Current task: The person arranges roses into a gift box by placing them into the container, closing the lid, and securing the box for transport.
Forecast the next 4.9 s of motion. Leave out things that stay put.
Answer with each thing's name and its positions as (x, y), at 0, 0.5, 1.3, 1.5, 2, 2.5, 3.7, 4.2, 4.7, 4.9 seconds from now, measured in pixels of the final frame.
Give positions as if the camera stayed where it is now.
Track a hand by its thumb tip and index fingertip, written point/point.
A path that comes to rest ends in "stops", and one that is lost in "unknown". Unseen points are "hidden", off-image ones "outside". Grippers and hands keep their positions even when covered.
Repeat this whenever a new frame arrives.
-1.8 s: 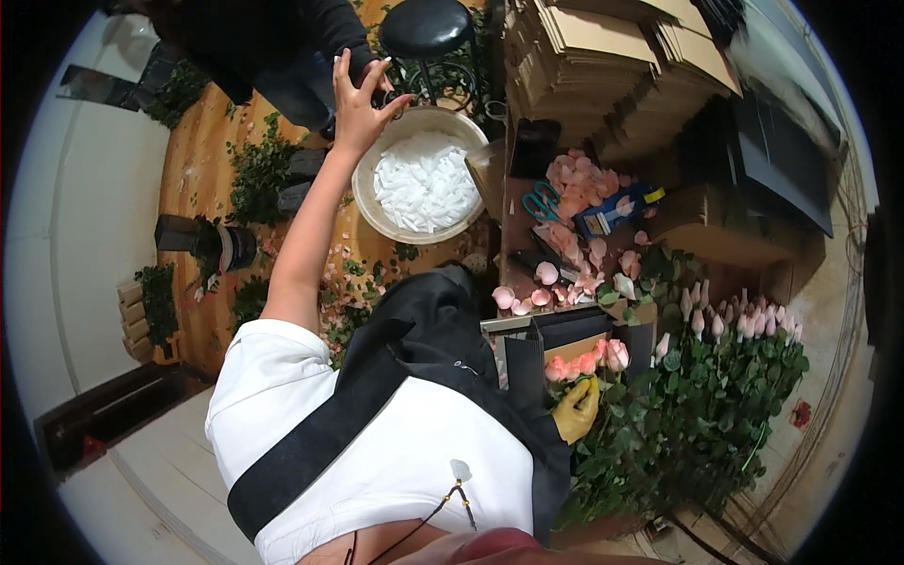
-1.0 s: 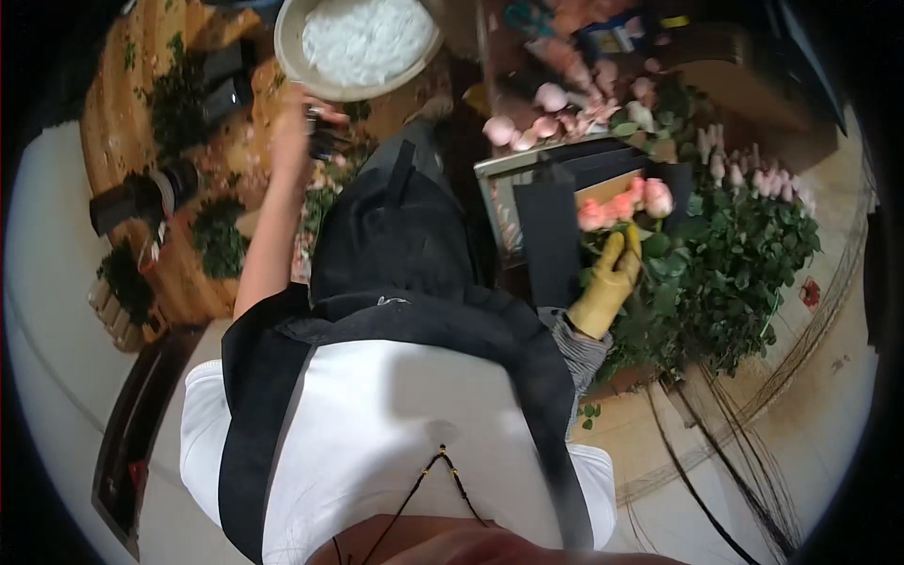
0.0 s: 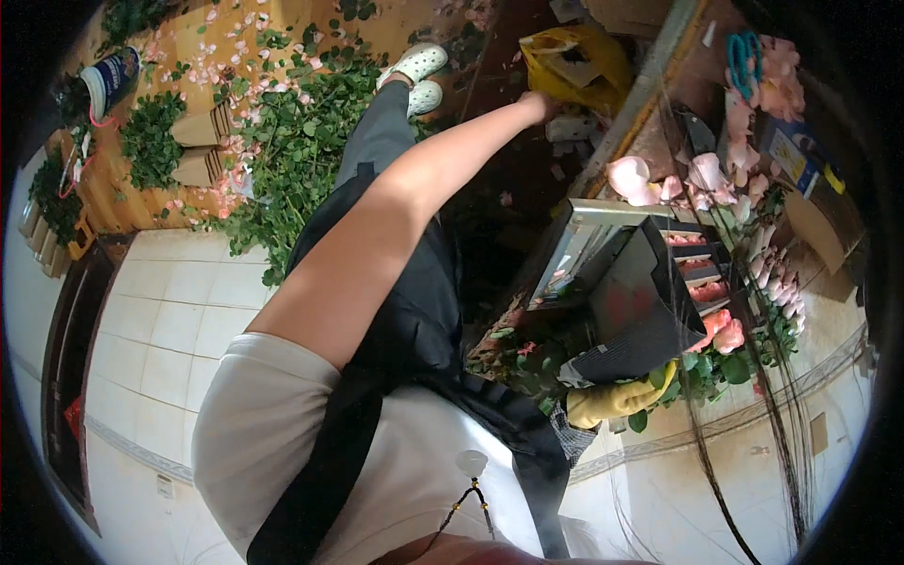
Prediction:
bunch of pink roses: (718, 325) (686, 316) (676, 302) (676, 308) (682, 314) (667, 301) (676, 296) (678, 299) (691, 324) (675, 300)
left hand: (561, 111)/(548, 104) (507, 187)/(505, 184) (693, 289)/(692, 278) (696, 301)/(697, 293) (679, 330)/(699, 315) (666, 304)/(693, 265) (665, 297)/(688, 266) (665, 299)/(686, 267) (717, 258)/(709, 240) (677, 267)/(666, 248)
right hand: (652, 386)/(663, 366) (641, 355)/(657, 343) (640, 324)/(667, 313) (633, 323)/(658, 314) (661, 319)/(661, 329) (656, 322)/(663, 330) (679, 333)/(682, 330) (687, 326)/(704, 321) (682, 335)/(709, 335) (681, 326)/(708, 328)

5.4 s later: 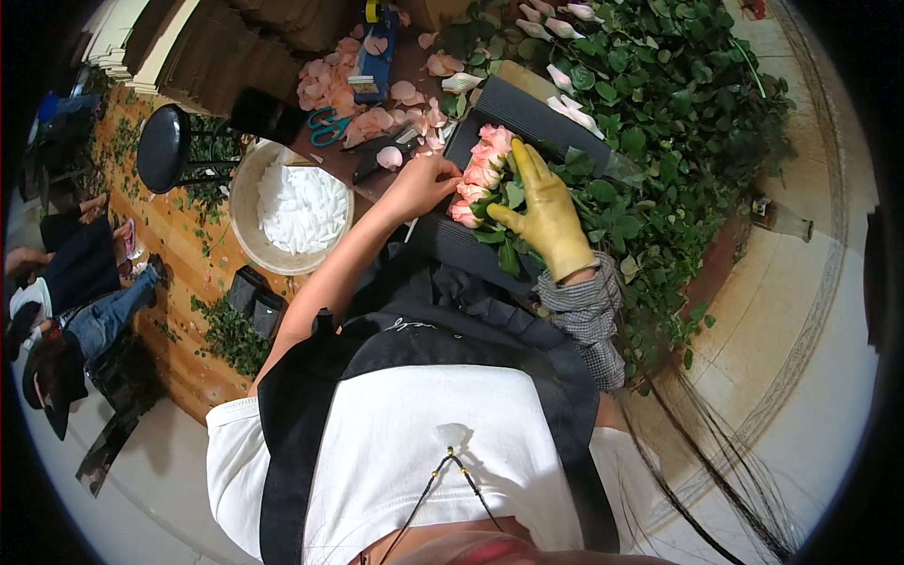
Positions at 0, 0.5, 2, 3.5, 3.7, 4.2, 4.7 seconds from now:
black corrugated wrapper: (459, 212) (459, 212) (459, 212) (499, 218) (516, 214) (512, 227) (521, 227)
brown cardboard insert: hidden hidden (494, 179) (524, 149) (499, 143) (494, 149) hidden
left hand: (458, 183)/(456, 179) (361, 102)/(359, 94) (479, 204)/(503, 157) (511, 162)/(524, 154) (463, 209)/(503, 175) (454, 200)/(489, 164) (469, 194)/(483, 149)
right hand: (494, 202)/(518, 139) (493, 199)/(522, 140) (507, 179)/(509, 183) (516, 186)/(530, 181) (516, 170)/(527, 161) (528, 156)/(530, 144) (553, 202)/(571, 166)

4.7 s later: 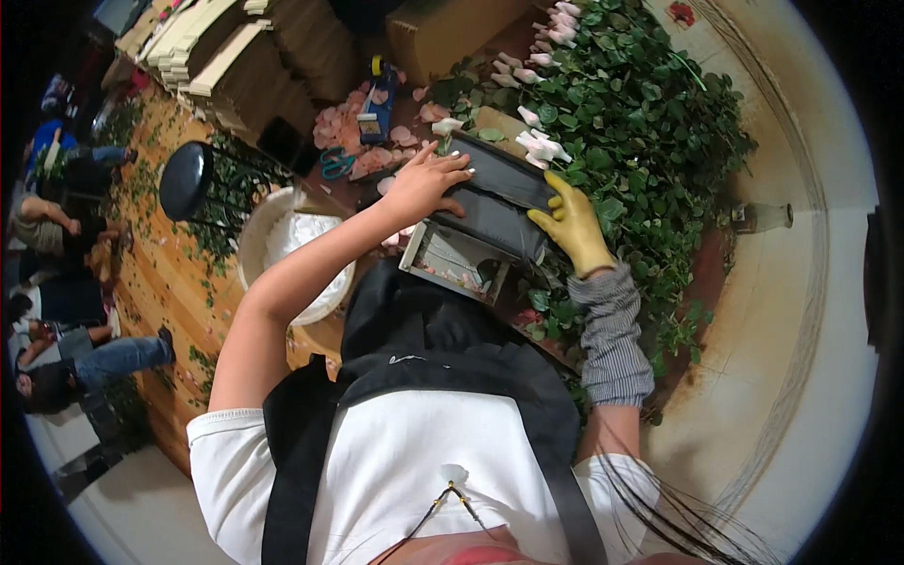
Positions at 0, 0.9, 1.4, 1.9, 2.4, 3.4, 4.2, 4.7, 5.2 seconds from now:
black corrugated wrapper: (494, 198) (473, 192) (476, 191) (475, 190) (478, 199) (481, 204) (485, 196) (496, 203) (492, 200)
black stapler: hidden (385, 192) (419, 186) (431, 236) (400, 233) (439, 172) (557, 253) (556, 272) (545, 247)
left hand: (456, 213)/(466, 173) (376, 212)/(379, 174) (393, 211)/(393, 162) (400, 253)/(402, 229) (375, 230)/(395, 205) (446, 167)/(435, 182) (507, 254)/(521, 214) (482, 228)/(501, 203) (487, 222)/(500, 199)
right hand: (529, 212)/(542, 181) (491, 216)/(480, 189) (482, 214)/(473, 190) (489, 211)/(478, 189) (498, 211)/(489, 187) (495, 210)/(485, 192) (556, 277)/(533, 251) (548, 294)/(561, 298) (535, 272)/(538, 270)

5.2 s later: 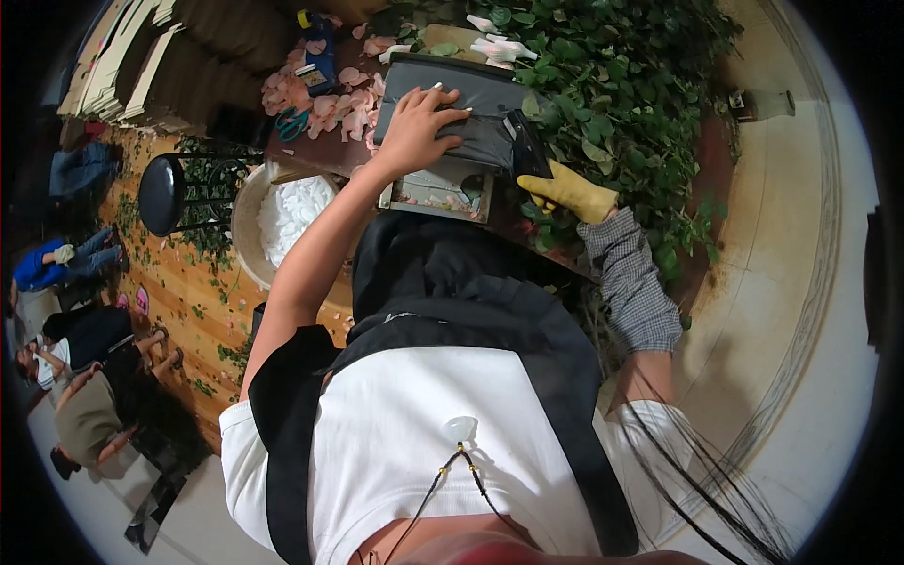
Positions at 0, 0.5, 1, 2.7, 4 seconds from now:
black stapler: (527, 150) (523, 142) (397, 180) (332, 148) hidden
left hand: (457, 137)/(464, 111) (448, 121)/(454, 96) (408, 203)/(383, 177) (294, 122)/(303, 122) (498, 151)/(511, 131)
right hand: (521, 178)/(526, 176) (518, 168)/(520, 167) (405, 228)/(417, 207) (313, 53)/(313, 60) (514, 186)/(495, 194)

